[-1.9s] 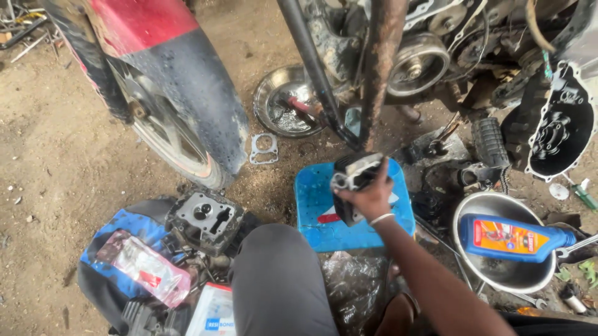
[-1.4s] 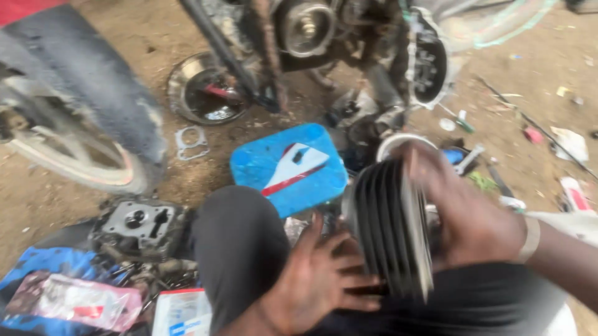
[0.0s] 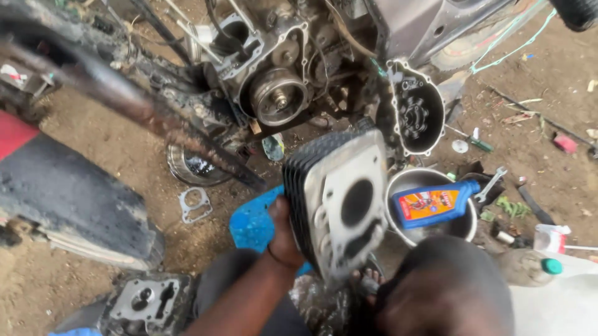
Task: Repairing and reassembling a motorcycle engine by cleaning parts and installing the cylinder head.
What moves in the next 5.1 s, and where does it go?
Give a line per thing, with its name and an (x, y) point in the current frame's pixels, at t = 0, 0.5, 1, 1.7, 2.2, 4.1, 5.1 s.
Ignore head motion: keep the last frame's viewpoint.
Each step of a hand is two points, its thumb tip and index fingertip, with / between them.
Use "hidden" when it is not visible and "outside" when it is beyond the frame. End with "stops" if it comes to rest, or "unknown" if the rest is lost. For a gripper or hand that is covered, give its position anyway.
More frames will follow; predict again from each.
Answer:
finned metal engine cylinder block: (338, 205) (360, 200) (355, 210) (360, 228) (383, 268) (375, 280) (402, 309)
green cloth rag: hidden hidden outside (402, 236) (439, 270) outside outside
left hand: (276, 198)/(335, 180) (323, 184)/(360, 169) (311, 190)/(356, 175) (319, 221)/(366, 201) (339, 236)/(397, 226) (320, 246)/(391, 234) (358, 316)/(393, 256)

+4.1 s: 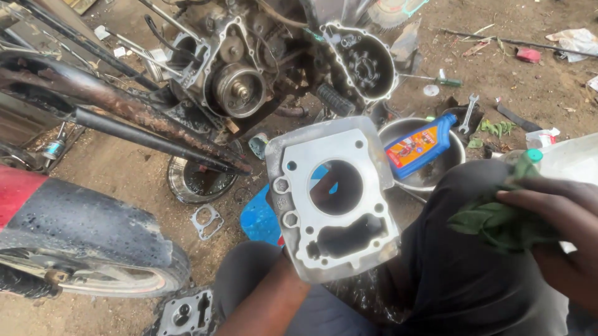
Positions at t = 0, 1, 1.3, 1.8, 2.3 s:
finned metal engine cylinder block: (332, 198) (366, 218) (360, 217) (373, 222) (381, 223)
green cloth rag: (500, 217) (417, 248) (400, 230) (488, 237) (554, 243)
left hand: (274, 183)/(335, 156) (325, 231)/(351, 180) (315, 214)/(356, 193) (342, 222)/(356, 183) (362, 256)/(365, 185)
right hand: (542, 243)/(510, 195) (434, 259)/(456, 247) (407, 279)/(400, 239) (415, 268)/(389, 241) (565, 307)/(544, 283)

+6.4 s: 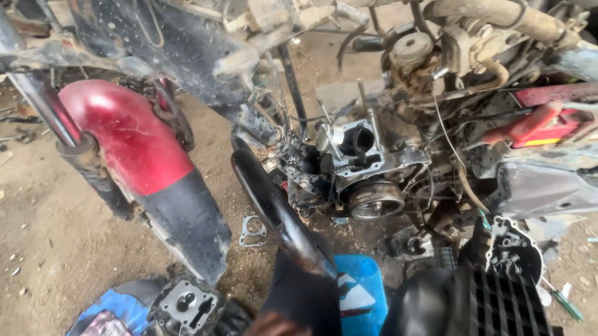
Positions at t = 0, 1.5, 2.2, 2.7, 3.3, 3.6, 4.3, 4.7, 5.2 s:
finned metal engine cylinder block: (467, 303) (360, 127) (355, 108) (351, 104) (350, 102) (349, 111) (355, 102) (356, 102) (354, 108)
left hand: (296, 324)/(298, 320) (363, 88)/(346, 95) (345, 63)/(341, 58) (351, 70)/(329, 56) (346, 75)/(342, 55) (343, 84)/(336, 80) (344, 84)/(343, 64) (349, 85)/(343, 62) (346, 89)/(341, 70)
right hand: (548, 267)/(535, 259) (385, 185)/(409, 127) (367, 164)/(398, 106) (359, 157)/(398, 102) (363, 153)/(398, 97) (369, 146)/(395, 97) (368, 139)/(398, 101) (364, 115)/(405, 110) (371, 121)/(402, 118)

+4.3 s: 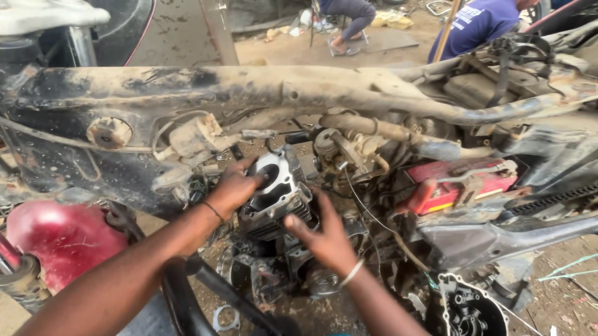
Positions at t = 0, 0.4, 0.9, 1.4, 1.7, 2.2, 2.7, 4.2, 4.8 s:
finned metal engine cylinder block: (276, 191) (278, 191) (277, 196) (287, 201) (288, 197) (291, 199) (289, 204) stops
left hand: (267, 177)/(265, 160) (270, 177)/(265, 157) (269, 180)/(266, 164) (273, 180)/(275, 170) (274, 176)/(269, 158) (276, 181)/(273, 164) (276, 182)/(271, 164) (277, 180)/(272, 164) (274, 191)/(270, 180)
right hand: (284, 225)/(309, 186) (277, 205)/(318, 191) (283, 210)/(317, 198) (281, 271)/(287, 243) (281, 253)/(303, 231) (280, 237)/(284, 231) (286, 231)/(283, 233) (310, 231)/(294, 223) (310, 236)/(293, 232)

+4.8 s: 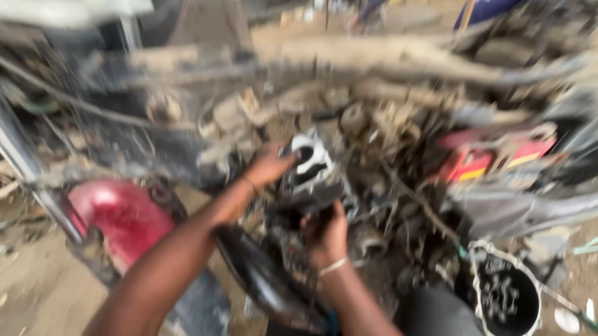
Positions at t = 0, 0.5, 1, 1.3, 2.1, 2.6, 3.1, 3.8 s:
left hand: (299, 156)/(295, 147) (310, 159)/(308, 143) (312, 147)/(310, 124) (314, 145)/(310, 126) (310, 149)/(306, 133) (301, 152)/(308, 160) (306, 154)/(309, 159) (311, 156)/(314, 165)
right hand: (334, 198)/(318, 195) (340, 199)/(326, 196) (348, 190)/(328, 194) (346, 191)/(331, 191) (348, 190)/(342, 184) (352, 187)/(336, 187) (366, 190)/(346, 184) (366, 194)/(350, 186)

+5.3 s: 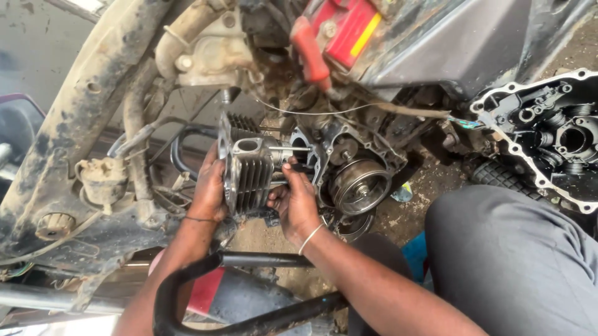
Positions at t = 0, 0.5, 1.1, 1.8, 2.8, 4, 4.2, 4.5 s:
left hand: (227, 157)/(229, 137) (231, 155)/(230, 138) (233, 155)/(232, 139) (236, 155)/(235, 140) (237, 149)/(236, 133) (242, 150)/(244, 132) (241, 152)/(240, 131) (242, 146)/(241, 128)
right hand: (286, 165)/(283, 173) (286, 165)/(287, 158) (289, 169)/(295, 161) (292, 168)/(295, 160) (292, 167)/(297, 157) (293, 166)/(299, 156) (292, 166)/(301, 156) (288, 166)/(291, 153)

